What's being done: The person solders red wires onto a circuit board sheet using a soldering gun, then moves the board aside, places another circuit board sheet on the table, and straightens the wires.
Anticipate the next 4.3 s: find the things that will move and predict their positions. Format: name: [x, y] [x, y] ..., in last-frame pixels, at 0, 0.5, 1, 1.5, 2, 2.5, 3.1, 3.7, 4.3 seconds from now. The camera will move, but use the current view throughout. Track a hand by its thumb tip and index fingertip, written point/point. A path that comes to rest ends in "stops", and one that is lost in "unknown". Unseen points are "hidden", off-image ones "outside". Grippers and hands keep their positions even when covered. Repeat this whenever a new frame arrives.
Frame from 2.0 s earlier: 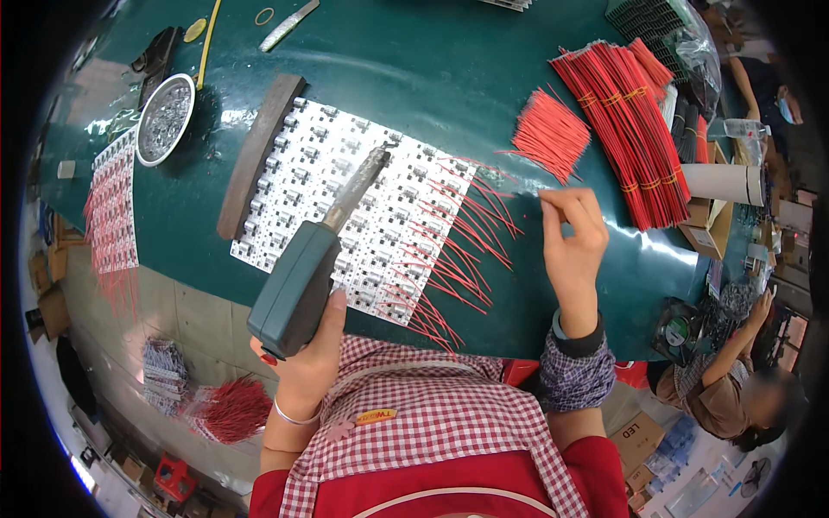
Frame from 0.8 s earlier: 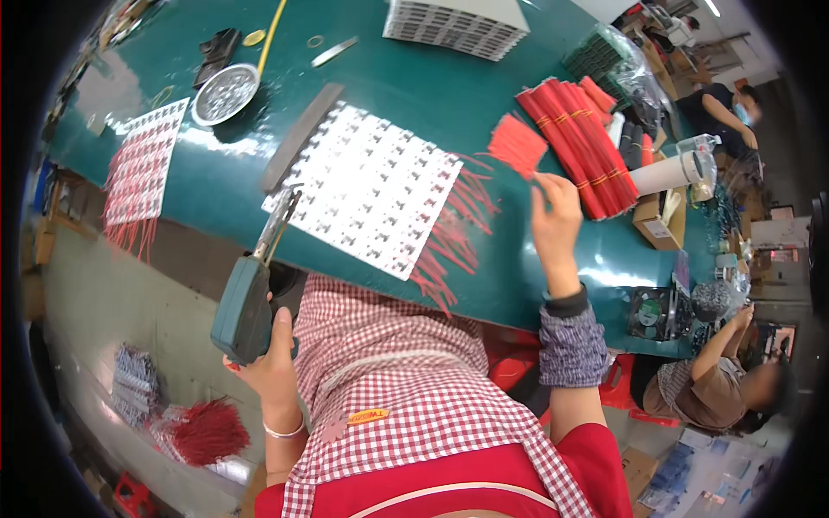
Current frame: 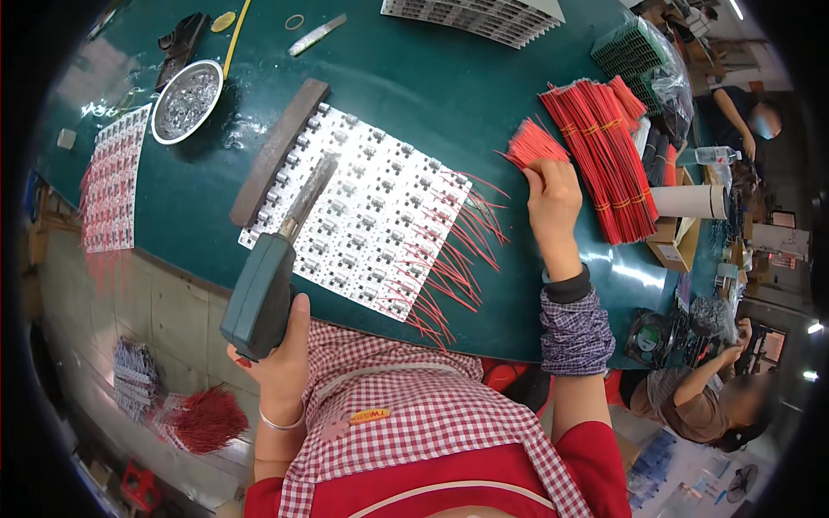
dark green soldering gun: [271, 265] [274, 268] [281, 263] [281, 258] [322, 239] [345, 235] [353, 234] [359, 234] [347, 237]
small bunch of short red wires: hidden hidden hidden [535, 151] [429, 163] [421, 173] stops
left hand: [300, 299]/[280, 284] [302, 297]/[282, 283] [307, 292]/[288, 280] [307, 292]/[289, 278] [341, 273]/[326, 258] [357, 268]/[347, 255] [358, 265]/[351, 254] [356, 266]/[348, 264] [352, 270]/[346, 257]
right hand: [530, 169]/[534, 168] [538, 172]/[540, 169] [540, 172]/[538, 172] [551, 163]/[536, 151] [446, 170]/[438, 158] [439, 186]/[433, 169] stops

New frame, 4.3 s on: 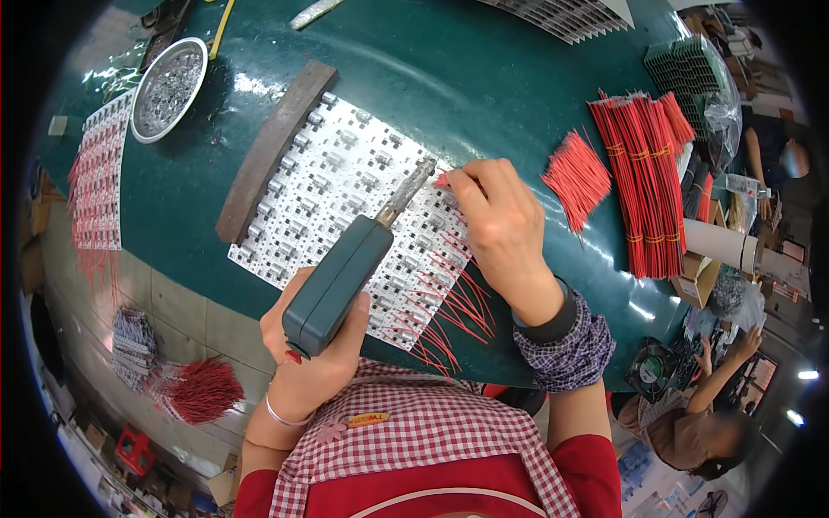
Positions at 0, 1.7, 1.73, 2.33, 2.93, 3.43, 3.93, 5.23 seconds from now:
dark green soldering gun: [352, 259] [346, 272] [345, 272] [349, 279] [354, 277] [347, 281] [354, 280] [357, 279]
small bunch of short red wires: [444, 181] [438, 185] [438, 187] [434, 199] [434, 200] [431, 201] stops
left hand: [357, 298]/[351, 283] [350, 310]/[342, 291] [349, 310]/[341, 291] [347, 314]/[339, 300] [350, 313]/[343, 303] [347, 317]/[338, 305] [349, 316]/[341, 302] [353, 313]/[345, 306]
right hand: [465, 198]/[457, 176] [458, 206]/[452, 183] [460, 207]/[455, 184] [455, 215]/[445, 193] [457, 221]/[445, 196] stops

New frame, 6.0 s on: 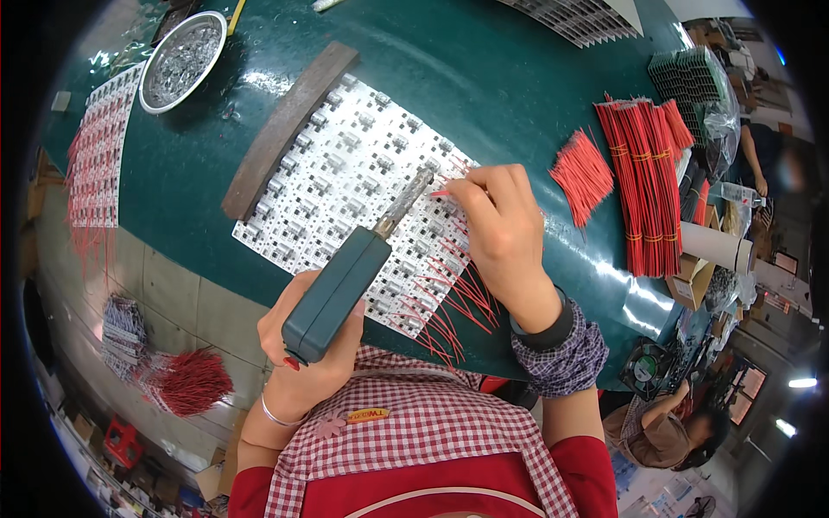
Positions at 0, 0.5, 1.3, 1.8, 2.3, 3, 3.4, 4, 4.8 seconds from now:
dark green soldering gun: [352, 267] [364, 267] [350, 272] [343, 279] [349, 284] [352, 284] [337, 290] [340, 290] [349, 289]
small bunch of short red wires: [440, 193] [440, 193] [439, 192] [435, 199] [432, 202] stops
left hand: [354, 303]/[343, 288] [357, 303]/[351, 292] [351, 312]/[343, 294] [346, 315]/[336, 299] [346, 316]/[339, 304] [350, 315]/[340, 309] [342, 322]/[334, 310] [342, 324]/[333, 308] [346, 320]/[339, 315]
right hand: [467, 204]/[459, 187] [465, 209]/[455, 188] [464, 202]/[454, 188] [454, 220]/[447, 203] [451, 220]/[441, 203] stops

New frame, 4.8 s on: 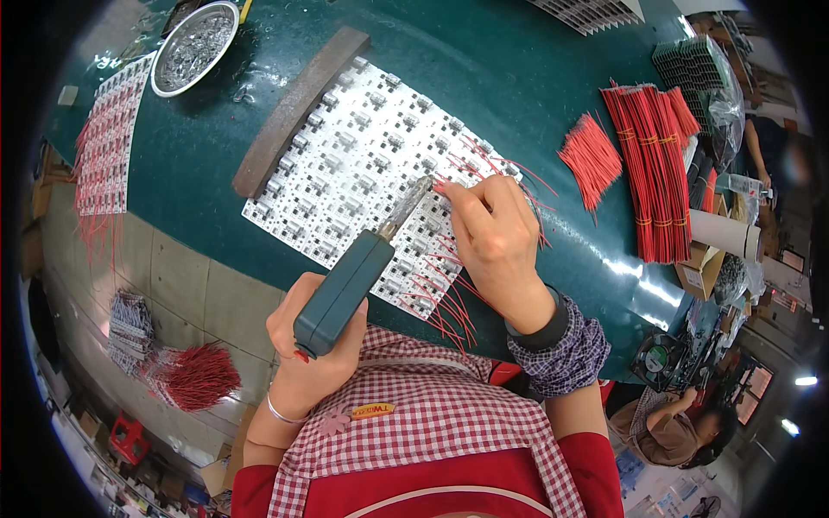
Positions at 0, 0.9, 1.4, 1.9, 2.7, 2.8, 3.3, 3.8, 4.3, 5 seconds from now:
dark green soldering gun: [359, 269] [341, 283] [348, 285] [347, 287] [329, 286] [330, 286] [331, 285] [346, 284] [337, 287] [337, 276]
small bunch of short red wires: [440, 188] [431, 202] [430, 203] [429, 203] [428, 203] [428, 203] [429, 205] [429, 205] [446, 193] [495, 173]
left hand: [355, 301]/[348, 296] [346, 317]/[336, 302] [348, 313]/[340, 306] [348, 318]/[341, 310] [338, 318]/[330, 300] [337, 318]/[330, 300] [339, 318]/[330, 299] [346, 316]/[339, 303] [344, 318]/[337, 303] [346, 309]/[337, 294]
right hand: [459, 202]/[453, 189] [454, 215]/[442, 202] [449, 215]/[439, 203] [448, 215]/[438, 203] [449, 215]/[440, 203] [449, 215]/[441, 205] [451, 216]/[443, 206] [451, 217]/[442, 205] [467, 212]/[459, 196] [497, 184]/[501, 175]

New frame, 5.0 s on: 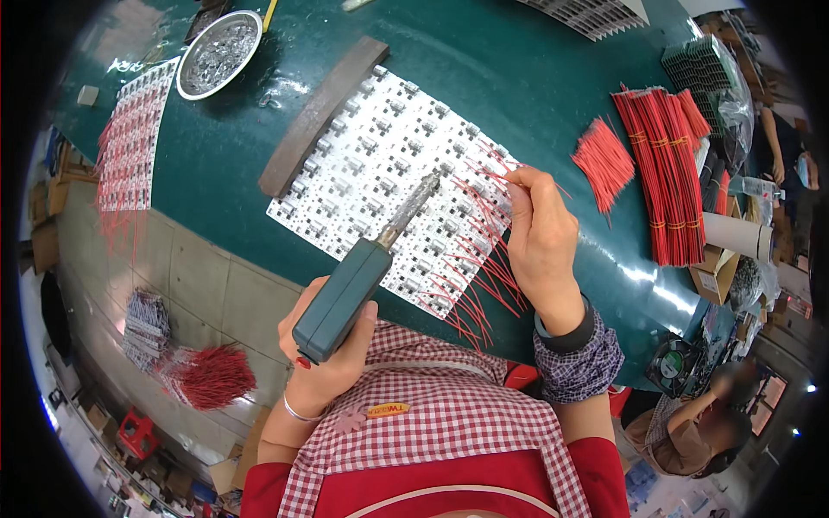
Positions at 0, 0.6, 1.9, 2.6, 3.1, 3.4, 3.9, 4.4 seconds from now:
dark green soldering gun: [358, 275] [341, 258] [360, 239] [373, 220] [386, 219] [380, 223] [374, 234] [372, 244]
small bunch of short red wires: [510, 176] [583, 170] [551, 188] [505, 164] [498, 167] [498, 166] [505, 173] [490, 180]
left hand: [365, 306]/[358, 291] [359, 293]/[342, 273] [375, 283]/[359, 252] [391, 262]/[375, 232] [389, 258]/[381, 235] [387, 259]/[380, 240] [382, 267]/[374, 248] [377, 278]/[370, 262]
right hand: [513, 187]/[516, 178] [586, 174]/[579, 166] [543, 196]/[549, 185] [504, 175]/[511, 167] [498, 179]/[507, 174] [497, 179]/[508, 175] [503, 183]/[512, 179] [491, 190]/[502, 184]

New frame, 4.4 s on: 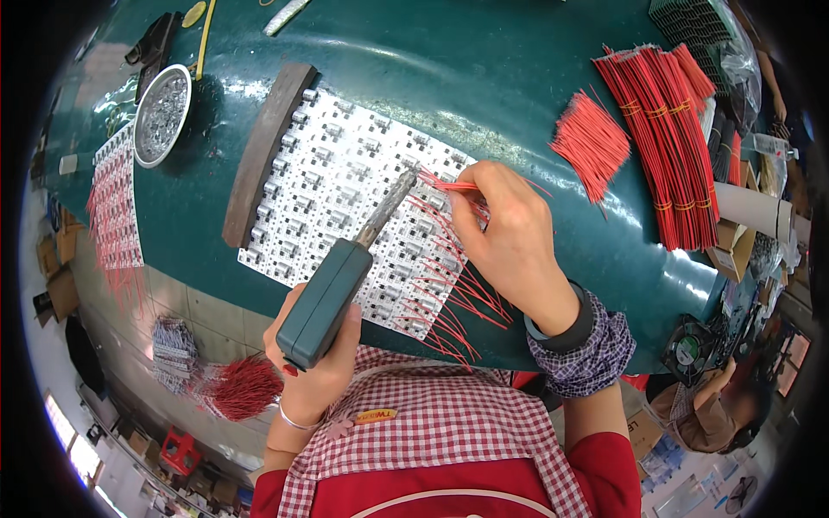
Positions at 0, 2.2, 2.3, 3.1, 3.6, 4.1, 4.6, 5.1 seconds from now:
dark green soldering gun: [339, 275] [325, 293] [325, 290] [396, 253] [391, 259] [378, 268] [384, 277] [380, 278]
small bunch of short red wires: [456, 186] [588, 148] [591, 149] hidden hidden hidden hidden hidden
single short red wire: hidden hidden hidden [486, 165] [481, 181] [481, 180] [496, 182] [474, 191]
left hand: [350, 308]/[340, 293] [345, 327]/[322, 312] [346, 326]/[322, 310] [396, 291]/[387, 280] [391, 294]/[386, 282] [382, 302]/[377, 290] [384, 311]/[378, 298] [382, 310]/[376, 299]
right hand: [459, 196]/[469, 190] [573, 162]/[583, 158] [573, 162]/[584, 156] [501, 177]/[503, 164] [497, 188]/[500, 186] [499, 195]/[500, 188] [507, 202]/[508, 187] [489, 210]/[496, 206]

